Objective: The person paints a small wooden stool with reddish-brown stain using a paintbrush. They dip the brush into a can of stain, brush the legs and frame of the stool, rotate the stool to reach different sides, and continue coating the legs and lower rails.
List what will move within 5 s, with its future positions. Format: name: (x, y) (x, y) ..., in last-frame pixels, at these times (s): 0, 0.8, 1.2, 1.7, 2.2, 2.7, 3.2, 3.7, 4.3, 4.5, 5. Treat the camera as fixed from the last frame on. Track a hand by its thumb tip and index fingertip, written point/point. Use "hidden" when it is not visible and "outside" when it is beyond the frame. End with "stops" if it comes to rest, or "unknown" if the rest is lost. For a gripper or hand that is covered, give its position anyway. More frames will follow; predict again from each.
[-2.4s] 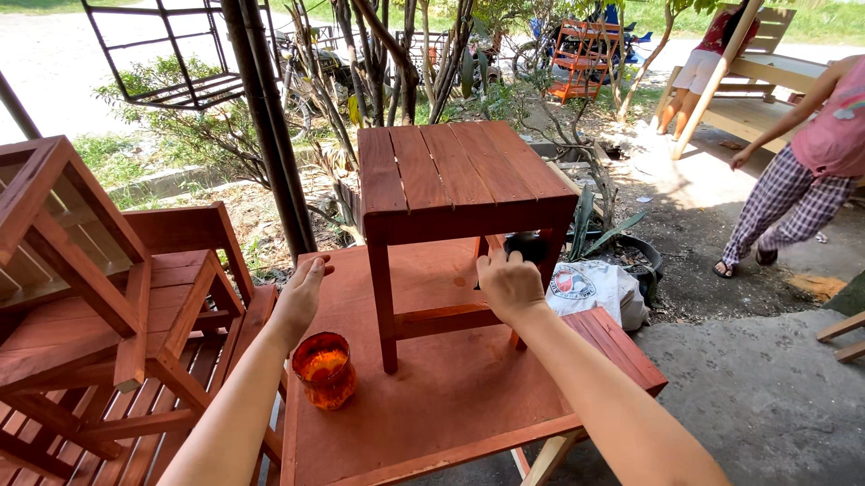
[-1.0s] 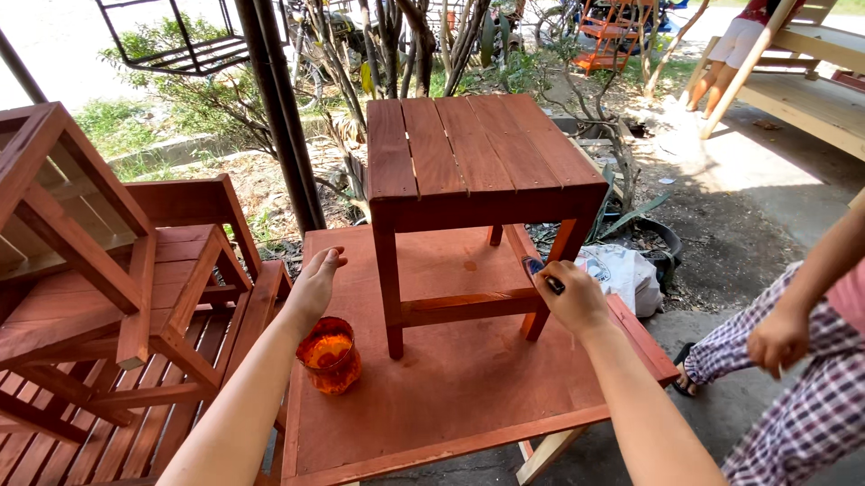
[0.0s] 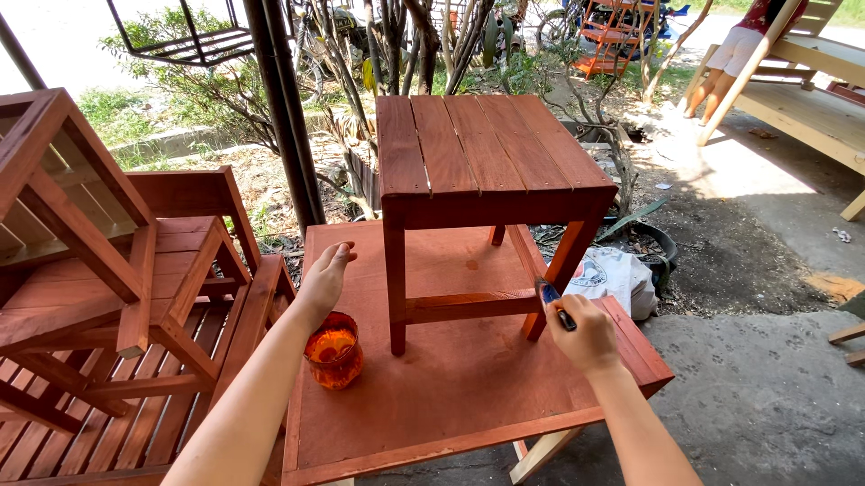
paintbrush with yellow and blue handle: (551, 298) (452, 326) (520, 321) (615, 331) (575, 336) (477, 340) (416, 341) (544, 328) (536, 331) (485, 335) (404, 360)
left hand: (342, 245)/(353, 243) (352, 262)/(360, 261) (359, 264)/(367, 262) (364, 263)/(370, 260) (347, 261)/(358, 260) (335, 262)/(348, 261) (323, 274)/(337, 272) (369, 263)/(378, 262) (340, 265)/(351, 263) (327, 267)/(339, 266) (323, 269)/(335, 267)
right hand: (552, 305)/(559, 307) (457, 339)/(458, 332) (533, 336)/(540, 330) (641, 340)/(638, 339) (576, 350)/(579, 339) (464, 373)/(470, 356) (428, 361)/(434, 348) (561, 347)/(568, 338) (528, 349)/(541, 350) (477, 363)/(489, 362) (413, 381)/(424, 377)

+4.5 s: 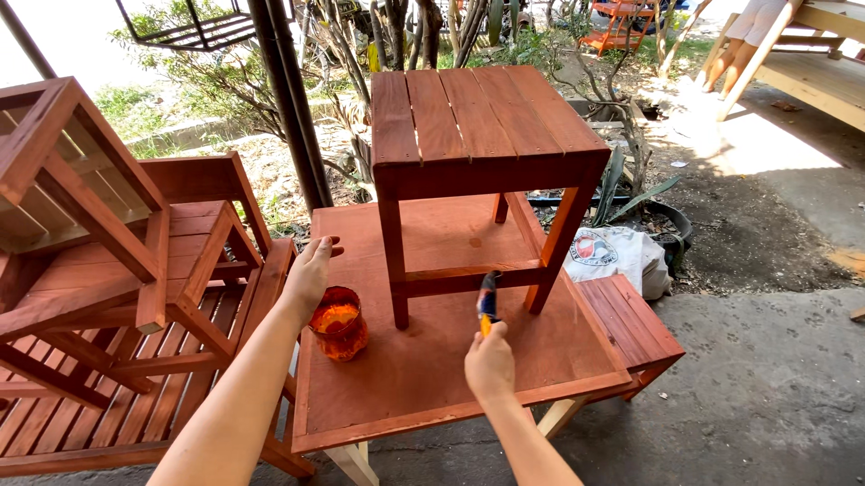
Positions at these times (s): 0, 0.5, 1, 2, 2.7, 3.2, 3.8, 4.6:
paintbrush with yellow and blue handle: (487, 305) (405, 330) (542, 306) (407, 318) (416, 279) (424, 290) (421, 203) (413, 319)
left hand: (324, 237)/(339, 238) (320, 239)/(334, 239) (348, 233)/(358, 233) (317, 234)/(331, 233) (302, 231)/(317, 230) (295, 239)/(311, 237) (297, 228)/(313, 227) (297, 246)/(312, 247)
right hand: (479, 332)/(491, 332) (415, 351)/(426, 347) (554, 327)/(565, 323) (415, 337)/(425, 338) (432, 301)/(437, 305) (439, 303)/(448, 305) (431, 244)/(441, 221) (426, 349)/(426, 335)

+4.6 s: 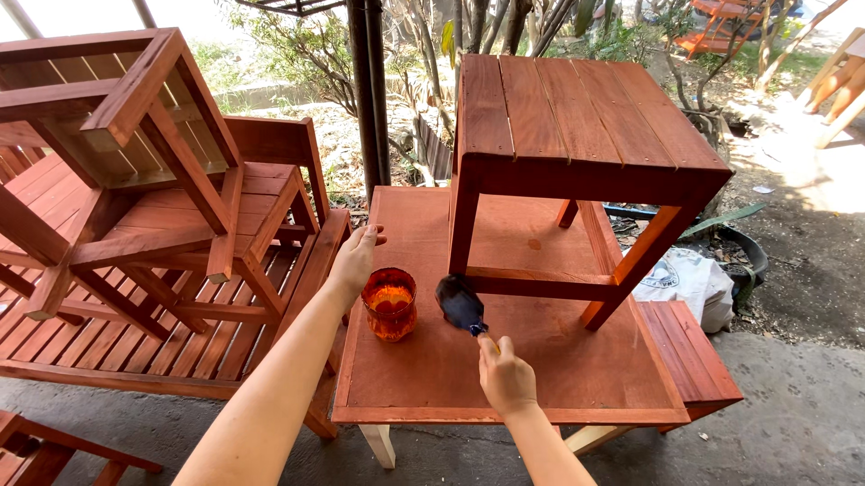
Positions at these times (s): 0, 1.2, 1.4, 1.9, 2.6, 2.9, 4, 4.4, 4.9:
paintbrush with yellow and blue handle: (472, 320) (495, 229) (516, 205) (486, 274) (457, 330) (458, 311) (606, 206) (768, 234) (704, 275)
left hand: (370, 228)/(382, 230) (363, 211)/(379, 211) (363, 206)/(380, 206) (369, 220)/(384, 221) (368, 236)/(379, 238) (358, 233)/(369, 234) (401, 189)/(409, 185) (422, 184)/(425, 177) (438, 193)/(437, 184)
right hand: (481, 353)/(482, 339) (510, 257)/(520, 244) (524, 245)/(536, 227) (499, 318)/(503, 306) (468, 347)/(474, 343) (471, 325)/(478, 321) (632, 230)/(639, 224) (791, 262)/(792, 261) (698, 315)/(713, 305)

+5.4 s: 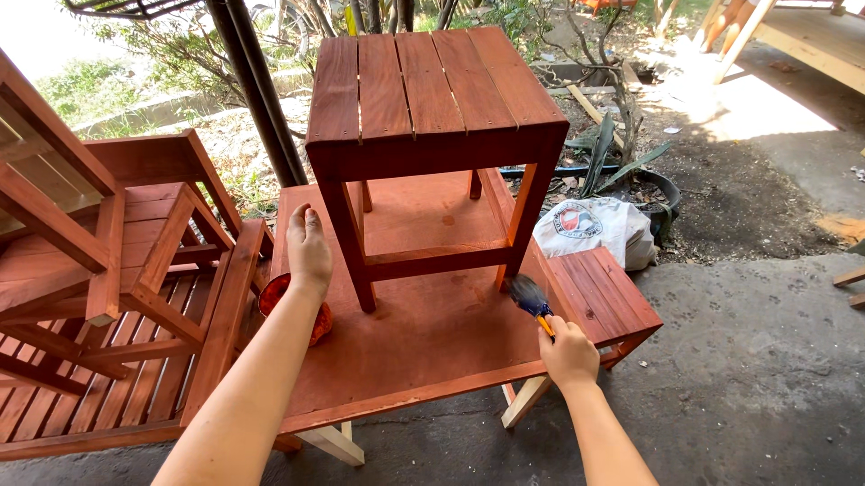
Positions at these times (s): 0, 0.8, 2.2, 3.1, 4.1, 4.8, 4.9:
paintbrush with yellow and blue handle: (537, 306) (541, 260) (504, 249) (397, 270) (489, 280) (489, 291) (464, 296)
left hand: (310, 209)/(312, 201) (309, 203)/(312, 196) (272, 202)/(278, 195) (237, 218)/(249, 210) (267, 227)/(273, 221) (255, 228)/(263, 221) (249, 230)/(257, 223)
right hand: (542, 328)/(550, 319) (553, 275)/(559, 268) (511, 270)/(522, 267) (400, 298)/(410, 292) (507, 297)/(516, 294) (482, 306)/(495, 311) (456, 313)/(469, 317)

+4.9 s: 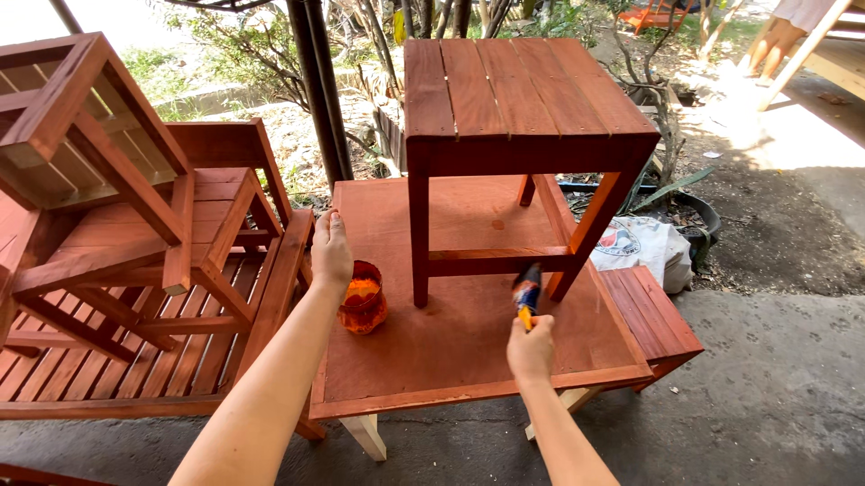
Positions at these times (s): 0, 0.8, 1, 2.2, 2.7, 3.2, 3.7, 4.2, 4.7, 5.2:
paintbrush with yellow and blue handle: (527, 298) (591, 262) (610, 259) (686, 200) (577, 202) (523, 208) (580, 187) (580, 154) (592, 154) (490, 162)
small slatted wooden stool: (522, 135) (522, 135) (513, 137) (546, 138) (523, 142) (502, 134) (516, 136) (509, 121) stops
left hand: (335, 215)/(337, 209) (369, 137)/(402, 147) (372, 119)/(414, 138) (483, 149)/(504, 117) (413, 125)/(442, 130) (424, 135)/(425, 129) (455, 155)/(456, 151) (471, 162)/(466, 152) (445, 192)/(434, 186) (369, 168)/(341, 162)
right hand: (519, 314)/(531, 319) (574, 302)/(579, 292) (592, 299)/(597, 289) (675, 241)/(677, 234) (567, 242)/(568, 232) (520, 237)/(524, 233) (578, 217)/(584, 209) (582, 180)/(581, 174) (601, 185)/(594, 183) (510, 179)/(529, 175)

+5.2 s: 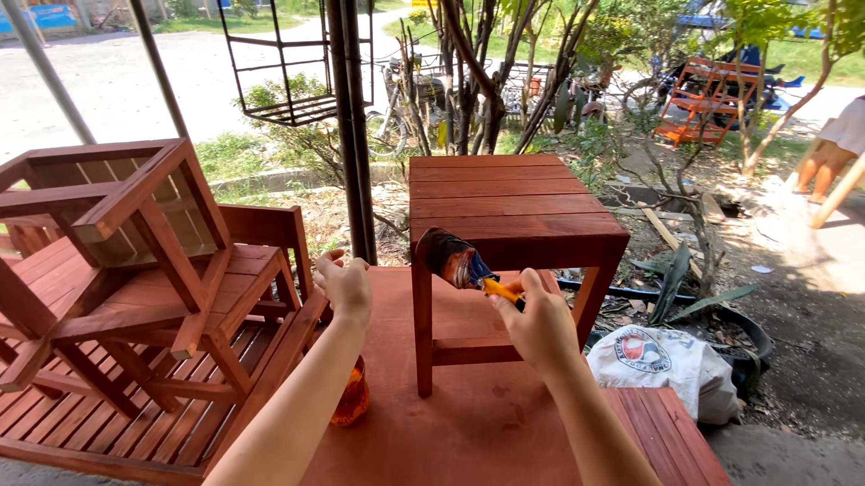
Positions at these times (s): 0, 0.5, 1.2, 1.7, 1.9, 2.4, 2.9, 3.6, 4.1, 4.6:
paintbrush with yellow and blue handle: (473, 271) (628, 262) (550, 264) (403, 286) (415, 293) (596, 282) (651, 285) (437, 306) (399, 344) (398, 353)
orange-red cup of stain: (350, 397) (350, 397) (350, 397) (350, 397) (350, 397) (350, 397) (350, 397) (350, 397) (350, 397) (344, 377)
left hand: (364, 263)/(339, 254) (390, 250)/(370, 240) (357, 250)/(338, 236) (315, 263)/(302, 251) (318, 267)/(305, 256) (362, 263)/(346, 252) (380, 270)/(363, 261) (316, 287)/(299, 273) (324, 412)/(304, 365) (359, 405)/(343, 362)
right hand: (492, 291)/(512, 289) (650, 288)/(678, 285) (557, 310)/(567, 308) (409, 327)/(426, 329) (425, 322)/(443, 318) (617, 308)/(640, 307) (656, 314)/(680, 317) (436, 338)/(452, 344) (418, 374)/(433, 369) (427, 379)/(426, 367)

